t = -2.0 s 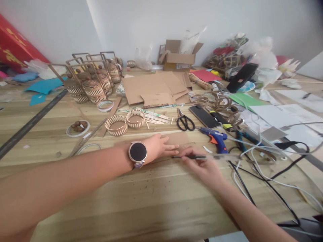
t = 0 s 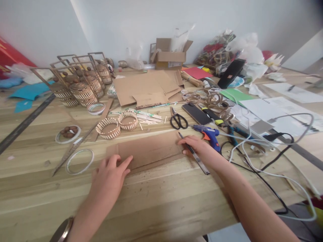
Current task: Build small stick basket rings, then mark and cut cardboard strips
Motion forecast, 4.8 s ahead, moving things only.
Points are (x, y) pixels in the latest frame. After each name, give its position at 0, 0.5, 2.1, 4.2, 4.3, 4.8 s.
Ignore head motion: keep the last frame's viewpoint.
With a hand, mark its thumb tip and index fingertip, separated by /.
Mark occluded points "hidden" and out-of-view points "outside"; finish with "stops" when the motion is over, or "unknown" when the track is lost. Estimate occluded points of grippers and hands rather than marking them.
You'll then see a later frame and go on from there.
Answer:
black and clear pen: (194, 154) (194, 154) (195, 153) (195, 150) (195, 150) (208, 146)
narrow cardboard strip: (151, 163) (152, 163) (152, 159) (159, 159) (159, 159) (163, 156)
left hand: (122, 167)/(130, 159) (122, 168)/(130, 159) (121, 171)/(133, 158) (150, 157)/(177, 152) (148, 157)/(177, 151) (146, 158)/(182, 149)
right hand: (183, 150)/(177, 147) (183, 150)/(178, 147) (182, 151)/(178, 145) (176, 154)/(178, 164) (176, 154)/(177, 164) (191, 148)/(194, 161)

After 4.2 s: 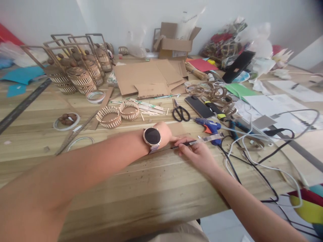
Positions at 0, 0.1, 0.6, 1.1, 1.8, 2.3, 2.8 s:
black and clear pen: (197, 142) (197, 142) (210, 138) (206, 142) (188, 145) (235, 143) (192, 150)
narrow cardboard strip: (160, 150) (160, 150) (164, 147) (164, 148) (159, 151) (164, 146) (148, 152)
left hand: (152, 147)/(178, 144) (150, 147)/(178, 143) (148, 148)/(184, 141) (154, 148)/(182, 142) (153, 149)/(174, 144) (152, 150)/(183, 143) (149, 150)/(161, 148)
right hand: (178, 145)/(179, 154) (178, 145)/(178, 155) (193, 140)/(195, 152) (189, 145)/(186, 146) (171, 149)/(169, 150) (209, 136)/(206, 133) (187, 143)/(181, 140)

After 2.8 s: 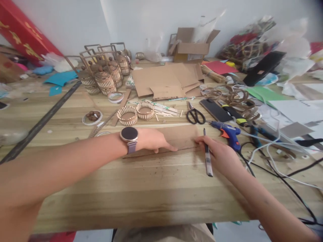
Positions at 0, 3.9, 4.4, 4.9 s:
black and clear pen: (207, 153) (174, 154) (184, 151) (206, 145)
right hand: (202, 145)/(195, 142) (155, 157)/(154, 158) (165, 152)/(165, 155) (183, 147)/(185, 152)

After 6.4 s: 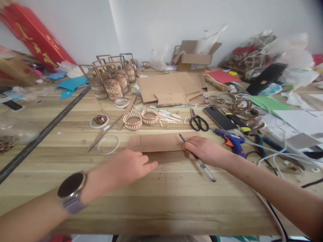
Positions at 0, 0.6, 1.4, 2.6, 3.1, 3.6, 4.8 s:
black and clear pen: (198, 159) (188, 132) (178, 128) (166, 124) stops
narrow cardboard strip: (161, 147) (160, 125) (159, 129) (163, 129) stops
left hand: (140, 163)/(155, 164) (160, 180)/(162, 174) (165, 174)/(163, 144) (164, 184)/(163, 150) (164, 184)/(162, 150) (162, 181)/(161, 150) (171, 181)/(165, 150)
right hand: (188, 148)/(188, 154) (187, 126)/(184, 127) (177, 126)/(175, 123) (194, 128)/(194, 132) (197, 134)/(197, 138) (226, 159)/(231, 169) (177, 123)/(181, 128)

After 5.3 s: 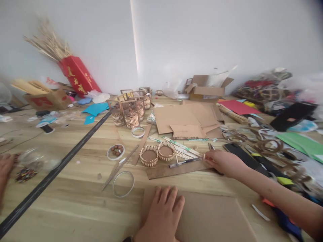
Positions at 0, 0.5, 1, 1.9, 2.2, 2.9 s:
yellow and black utility knife: (273, 169) (273, 169) (274, 170) (309, 136) (251, 199) outside
right hand: (207, 159)/(209, 164) (289, 172)/(286, 178) (258, 163)/(261, 159) (303, 124)/(290, 132) (234, 178)/(232, 176) outside/(228, 230)

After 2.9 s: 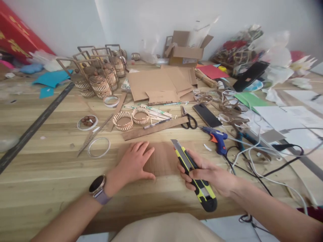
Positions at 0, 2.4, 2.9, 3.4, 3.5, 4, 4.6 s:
left hand: (154, 179)/(152, 149) (156, 155)/(159, 143) stops
right hand: (188, 177)/(180, 157) (164, 169)/(157, 163) (180, 165)/(162, 163) (181, 165)/(164, 163) (181, 165)/(166, 164) (189, 164)/(174, 165) (192, 164)/(179, 165)

